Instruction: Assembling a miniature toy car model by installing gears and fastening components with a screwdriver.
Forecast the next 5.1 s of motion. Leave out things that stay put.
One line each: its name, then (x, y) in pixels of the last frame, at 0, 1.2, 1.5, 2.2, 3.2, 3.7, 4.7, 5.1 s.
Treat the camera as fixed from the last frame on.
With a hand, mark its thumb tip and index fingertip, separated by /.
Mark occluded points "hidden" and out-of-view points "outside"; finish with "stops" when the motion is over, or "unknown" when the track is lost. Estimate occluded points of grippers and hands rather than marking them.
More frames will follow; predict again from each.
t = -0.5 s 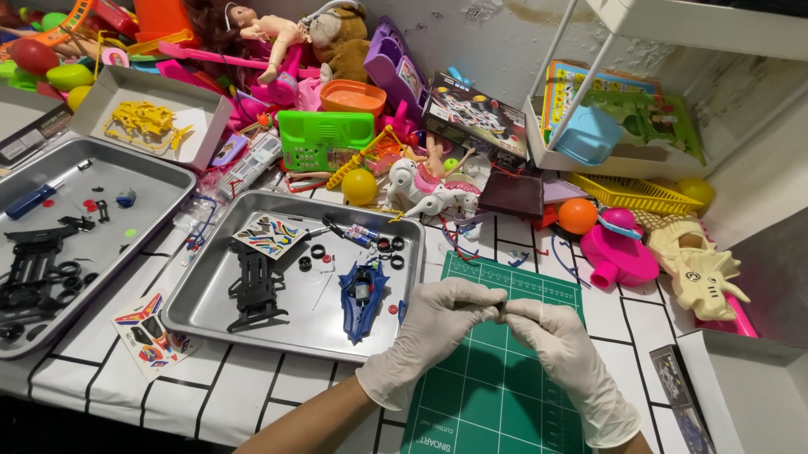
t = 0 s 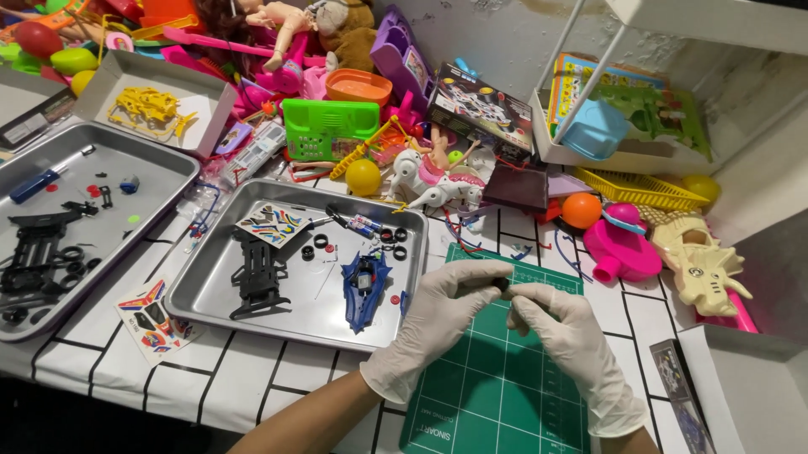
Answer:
small black wheel hub on axle: (501, 285) (498, 313) (496, 311) (520, 316) (504, 287) (514, 282) (514, 297) (515, 302)
black rubber tire: (399, 252) (399, 252) (399, 252) (399, 252) hidden hidden (505, 291) (506, 297)
left hand: (501, 293)/(509, 265) (503, 305)/(507, 299) (499, 304)/(504, 299) (498, 285)/(504, 273) (452, 263)/(464, 249) (411, 260)/(413, 253) (509, 300)/(512, 268) (509, 302)/(511, 273)
right hand: (517, 304)/(504, 294) (521, 313)/(495, 311) (516, 314)/(491, 312) (519, 305)/(510, 288) (519, 298)/(504, 291) (520, 292)/(512, 287) (517, 305)/(514, 295) (514, 305)/(511, 298)

